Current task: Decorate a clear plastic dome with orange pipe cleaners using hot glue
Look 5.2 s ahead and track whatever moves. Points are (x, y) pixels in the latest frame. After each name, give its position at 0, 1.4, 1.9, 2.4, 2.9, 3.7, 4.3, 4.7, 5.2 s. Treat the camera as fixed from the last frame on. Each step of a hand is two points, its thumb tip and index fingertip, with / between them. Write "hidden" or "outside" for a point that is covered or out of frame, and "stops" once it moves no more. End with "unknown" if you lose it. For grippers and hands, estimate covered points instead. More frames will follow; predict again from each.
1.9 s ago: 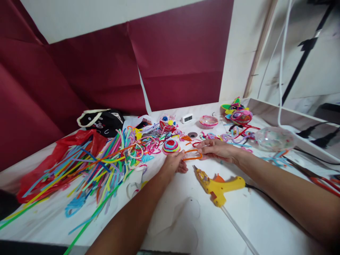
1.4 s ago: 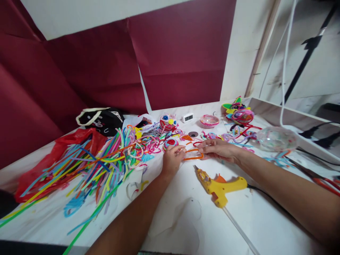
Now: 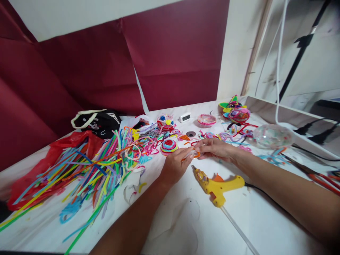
right hand: (195, 150)/(196, 148) (198, 153)/(195, 147) (198, 153)/(196, 148) (198, 154)/(195, 148) (199, 154)/(195, 148) stops

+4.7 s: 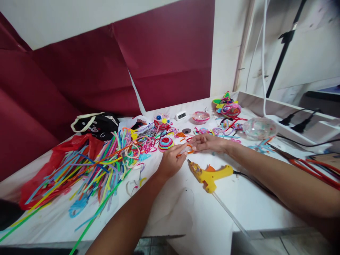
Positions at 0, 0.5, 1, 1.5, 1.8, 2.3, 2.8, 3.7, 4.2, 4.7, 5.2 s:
left hand: (186, 152)/(189, 144) (186, 153)/(188, 143) (187, 153)/(188, 144) (187, 154)/(189, 144) (187, 154)/(189, 145) (188, 155)/(182, 138) (188, 154)/(185, 145) (189, 154)/(188, 145) (181, 148)/(186, 142) (182, 150)/(185, 142) (188, 156)/(186, 141)
right hand: (194, 150)/(189, 144) (194, 149)/(188, 144) (195, 150)/(189, 144) (195, 150)/(189, 145) (195, 153)/(188, 145) (191, 157)/(186, 146) (195, 153)/(187, 145) (195, 155)/(185, 143) (197, 153)/(186, 140) (198, 151)/(186, 137) (202, 149)/(187, 134)

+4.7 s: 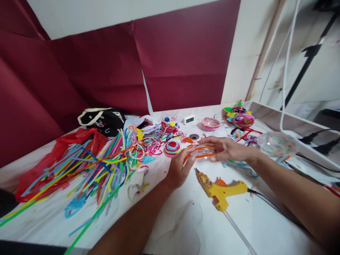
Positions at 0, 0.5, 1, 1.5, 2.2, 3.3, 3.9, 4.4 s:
orange pipe cleaner: (203, 155) (205, 156) (205, 158) (199, 158) (198, 155) (194, 148) stops
left hand: (194, 158)/(197, 149) (200, 165)/(200, 150) (192, 162)/(199, 150) (183, 156)/(193, 146) (185, 157)/(195, 146) (186, 148)/(187, 146) (192, 155)/(191, 154) (192, 156)/(191, 156)
right hand: (212, 162)/(198, 144) (217, 161)/(201, 141) (220, 164)/(200, 142) (208, 168)/(193, 147) (197, 162)/(193, 151) (202, 160)/(196, 142) stops

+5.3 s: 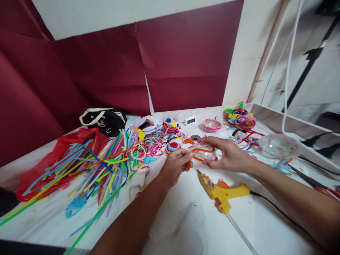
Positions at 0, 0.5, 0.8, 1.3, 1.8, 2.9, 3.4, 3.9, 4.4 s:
clear plastic dome: (203, 153) (203, 154) (203, 154) (203, 153) (202, 153) (201, 153) (193, 144) (186, 139) (184, 140)
orange pipe cleaner: (195, 151) (195, 151) (196, 151) (195, 151) (195, 151) (196, 152) (191, 147) (184, 143) (183, 144)
left hand: (195, 154)/(191, 156) (196, 154)/(190, 155) (196, 153)/(190, 154) (194, 154)/(189, 153) (195, 155)/(190, 152) (196, 157)/(186, 148) (185, 151)/(178, 141) (179, 147)/(176, 141) (178, 147)/(174, 140)
right hand: (207, 161)/(198, 142) (207, 162)/(197, 144) (207, 162)/(197, 144) (206, 162)/(197, 143) (206, 162)/(197, 144) (207, 165)/(196, 142) (209, 155)/(203, 134) (208, 146)/(205, 140) (211, 162)/(207, 158)

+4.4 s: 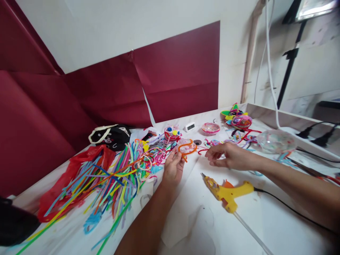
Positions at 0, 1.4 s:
clear plastic dome: (186, 147) (194, 152)
orange pipe cleaner: (185, 150) (194, 156)
left hand: (181, 154)/(177, 148) (191, 158)/(183, 153)
right hand: (212, 164)/(209, 161) (241, 196)/(225, 189)

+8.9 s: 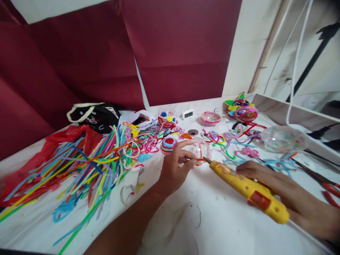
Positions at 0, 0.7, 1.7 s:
clear plastic dome: (199, 151) (188, 143) (195, 151)
orange pipe cleaner: (198, 160) (189, 149) (197, 157)
left hand: (197, 161)/(193, 144) (185, 148)/(173, 136) (196, 157)/(182, 138)

